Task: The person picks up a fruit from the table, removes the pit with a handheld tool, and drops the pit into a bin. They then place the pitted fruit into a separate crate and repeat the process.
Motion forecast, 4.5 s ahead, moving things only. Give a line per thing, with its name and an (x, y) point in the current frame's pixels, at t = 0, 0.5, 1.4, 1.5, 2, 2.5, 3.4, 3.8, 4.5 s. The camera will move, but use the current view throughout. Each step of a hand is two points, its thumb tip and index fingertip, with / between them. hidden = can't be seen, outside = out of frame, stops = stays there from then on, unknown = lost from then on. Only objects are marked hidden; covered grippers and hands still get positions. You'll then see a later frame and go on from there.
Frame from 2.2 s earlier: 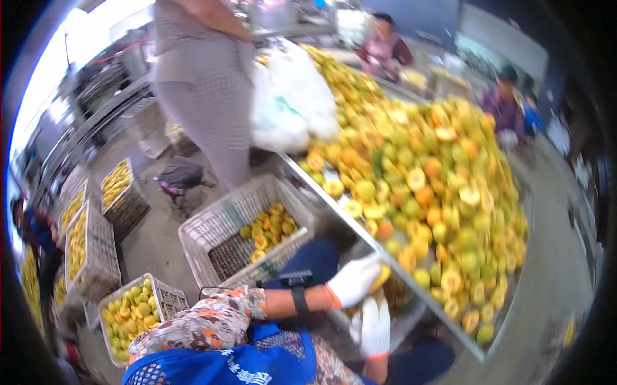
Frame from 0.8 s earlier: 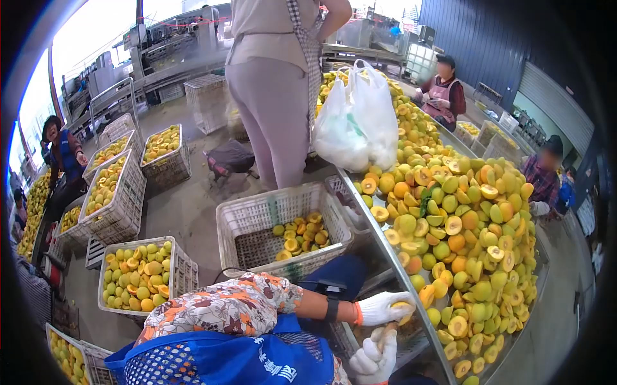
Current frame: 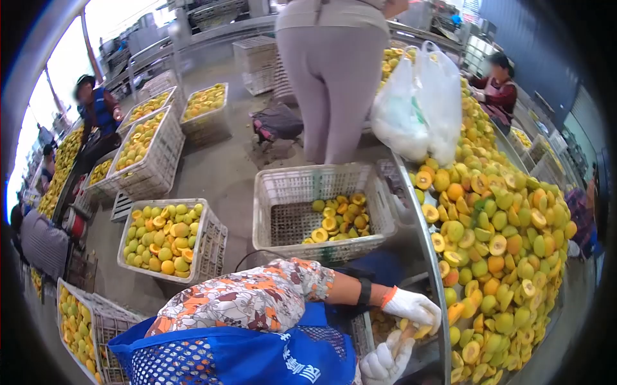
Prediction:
pitting tool with wooden handle: (405, 336) hidden hidden hidden hidden (412, 337) (420, 333) (421, 316) (411, 325)
yellow peach half: (417, 328) hidden hidden hidden (409, 270) hidden hidden hidden hidden
yellow peach half: (430, 214) (430, 214) (430, 214) (430, 214) (430, 214) (430, 214) (442, 249) (431, 300) (427, 312)
left hand: (431, 327)/(429, 333) (432, 315)/(430, 323) (439, 303)/(436, 314) (437, 298)/(436, 310) (412, 251)/(417, 260) (391, 205)/(392, 189) (447, 246)/(449, 235) (444, 277)/(445, 293) (451, 292)/(435, 308)
right hand: (411, 344)/(395, 339) (402, 327)/(381, 322) (387, 315)/(366, 316) (388, 315)/(366, 315) (413, 330)/(404, 333) (409, 343)/(398, 344) (411, 335)/(407, 336) (403, 323)/(408, 320) (391, 335)/(396, 326)

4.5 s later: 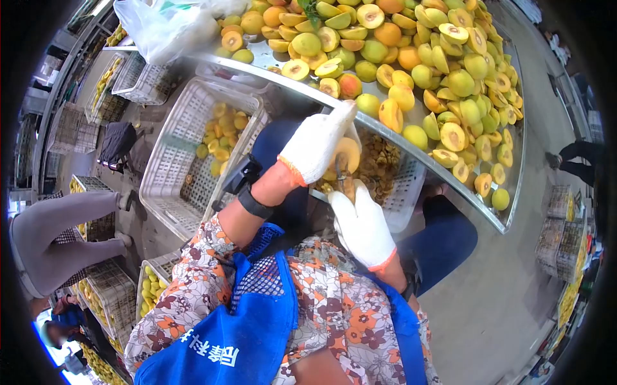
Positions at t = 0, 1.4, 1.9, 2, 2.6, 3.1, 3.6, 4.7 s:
pitting tool with wooden handle: (346, 180) (345, 181) (370, 181) (364, 176) (387, 173) (344, 183) (353, 180) (362, 200)
yellow-green peach half: (329, 67) (329, 67) (329, 67) (329, 67) (350, 82) (350, 149) (342, 158) hidden
left hand: (346, 111)/(353, 139) (333, 121)/(362, 144) (237, 104)/(228, 97) (264, 87)/(255, 70) (339, 94)/(343, 74) (339, 129)/(348, 107) (333, 129)/(343, 112) (360, 160)/(373, 145)
right hand: (336, 211)/(331, 196) (359, 189)/(339, 214) (377, 186)/(362, 200) (369, 188)/(358, 201) (379, 190)/(375, 197) (331, 204)/(343, 188) (343, 197)/(352, 190) (349, 209)/(343, 207)

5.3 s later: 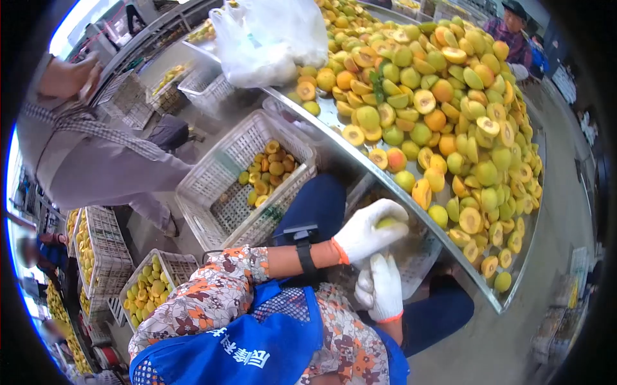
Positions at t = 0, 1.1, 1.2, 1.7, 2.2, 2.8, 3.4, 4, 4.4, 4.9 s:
pitting tool with wooden handle: (385, 254) (382, 238) (381, 241) (399, 243) (395, 250) (403, 239) (400, 248) (390, 254) (386, 254) (397, 250)
yellow-green peach half: (388, 225) (396, 226) (396, 229) (365, 188) hidden hidden hidden hidden hidden hidden
red-blushed peach half: (395, 160) (395, 160) (395, 160) (395, 160) (401, 160) (399, 210) (399, 228) (393, 235) (388, 236) (404, 238)
left hand: (401, 230)/(404, 218) (404, 201)/(405, 220) (404, 204)/(405, 224) (356, 160)/(370, 170) (398, 168)/(402, 149) (385, 214)/(406, 189) (389, 233)/(409, 205) (391, 220)/(401, 224) (395, 225)/(393, 232) (409, 225)/(413, 233)
right hand: (377, 254)/(372, 261) (383, 245)/(371, 253) (385, 245)/(372, 253) (398, 253)/(389, 256) (389, 260)/(381, 268) (394, 250)/(389, 253) (386, 262)/(387, 251) (375, 270)/(378, 257) (370, 269)/(374, 262) (390, 255)/(383, 254)

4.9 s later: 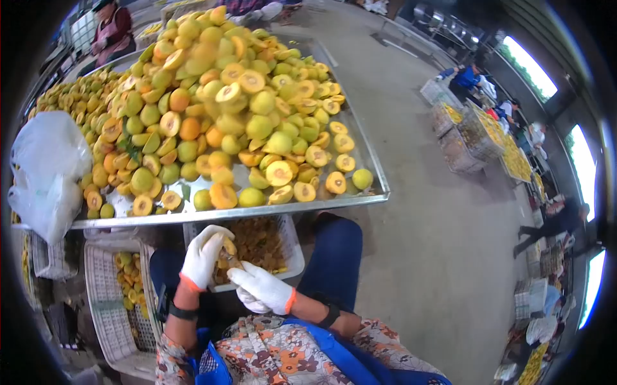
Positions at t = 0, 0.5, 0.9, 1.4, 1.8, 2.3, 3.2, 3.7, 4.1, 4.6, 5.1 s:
pitting tool with wooden handle: (233, 262) (219, 272) (218, 274) (222, 269) (220, 266) (221, 262) (223, 264) (220, 267) (221, 267) (226, 266) (230, 268)
red-blushed peach half: (227, 250) (214, 253) (219, 256) (222, 248) (216, 247) hidden hidden hidden hidden hidden hidden
yellow peach half: (142, 205) (142, 205) (142, 205) (142, 205) (142, 205) (142, 205) (196, 258) (200, 253) (205, 253) (210, 248) (216, 247)
left hand: (221, 238)/(231, 238) (209, 242)/(216, 244) (209, 245)/(219, 243) (207, 237)/(219, 237) (190, 230)/(216, 230) (129, 224)/(119, 219) (197, 249)/(194, 243) (177, 238)/(193, 238) (189, 246)/(196, 240) (206, 253)/(204, 242) (204, 243)/(215, 233)
right hand: (231, 272)/(228, 275) (223, 280)/(228, 293) (229, 275)/(227, 291) (231, 269)/(227, 286) (230, 264)/(221, 281) (230, 270)/(228, 283) (227, 275)/(229, 281) (220, 286)/(225, 275) (218, 288)/(223, 271) (226, 279)/(221, 279) (225, 283)/(222, 281)

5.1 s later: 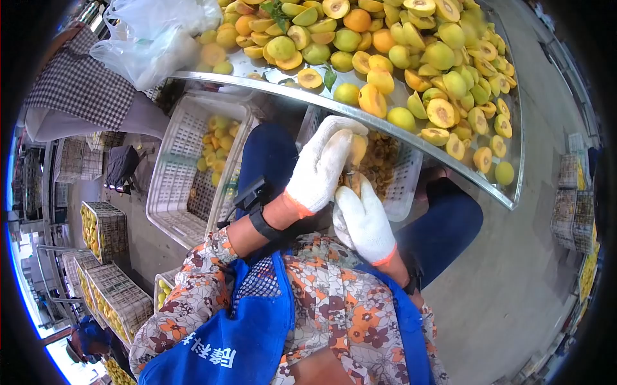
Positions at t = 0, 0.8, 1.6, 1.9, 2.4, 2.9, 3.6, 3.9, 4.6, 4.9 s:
pitting tool with wooden handle: (353, 180) (348, 194) (352, 185) (345, 182) (351, 177) (346, 171) (341, 181) (344, 181) (341, 178) (337, 178)
yellow peach half: (355, 149) (357, 163) (292, 127) hidden hidden hidden hidden hidden hidden hidden
small yellow peach half: (309, 78) (309, 78) (309, 78) (309, 78) (319, 75) (317, 141) (331, 150) (336, 153) (329, 147) (329, 146)
left hand: (346, 137)/(361, 133) (353, 148)/(365, 149) (264, 104)/(297, 108) (252, 89)/(242, 77) (325, 81)/(314, 70) (317, 134)/(329, 130) (326, 134)/(338, 145) (331, 139)/(338, 148) (315, 126)/(332, 145) (317, 127)/(331, 143)
right hand: (338, 194)/(334, 190) (352, 206)/(341, 220) (360, 198)/(347, 217) (343, 196)/(343, 207) (342, 191)/(346, 197) (340, 190)/(339, 197) (334, 209)/(327, 189) (330, 213)/(329, 193) (332, 192)/(327, 194) (326, 204)/(323, 189)

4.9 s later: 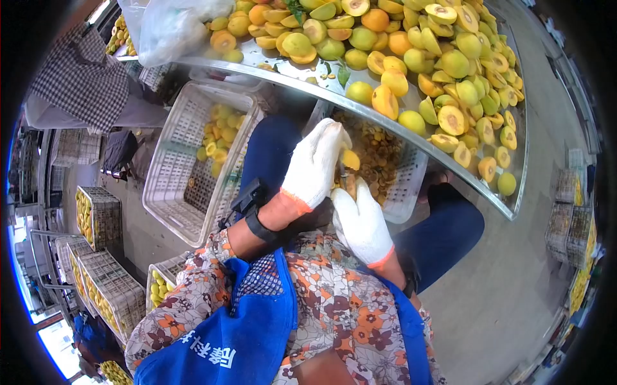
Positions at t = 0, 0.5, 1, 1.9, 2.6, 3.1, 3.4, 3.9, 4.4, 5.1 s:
pitting tool with wooden handle: (348, 180) (345, 179) (350, 181) (347, 194) (364, 175) (362, 171) (360, 160) (348, 155) (342, 164) (345, 192)
small yellow peach half: (343, 147) (341, 143) hidden hidden (242, 104) hidden hidden hidden hidden hidden
green-skinned peach half: (298, 44) (298, 44) (298, 44) (298, 44) (298, 44) (302, 48) (307, 75) (336, 129) (340, 133) (347, 142)
left hand: (333, 127)/(345, 144) (330, 128)/(344, 143) (332, 138)/(344, 148) (349, 144)/(355, 159) (224, 81)/(245, 85) (304, 56)/(304, 32) (282, 53)/(305, 57) (313, 110)/(329, 104) (331, 126)/(333, 132) (353, 143)/(349, 136)
right hand: (335, 206)/(333, 190) (329, 202)/(327, 189) (332, 214)/(331, 185) (354, 200)/(342, 217) (368, 187)/(354, 202) (361, 187)/(354, 200) (349, 178)/(346, 178) (327, 181)/(343, 161) (328, 178)/(328, 174) (341, 200)/(342, 225)

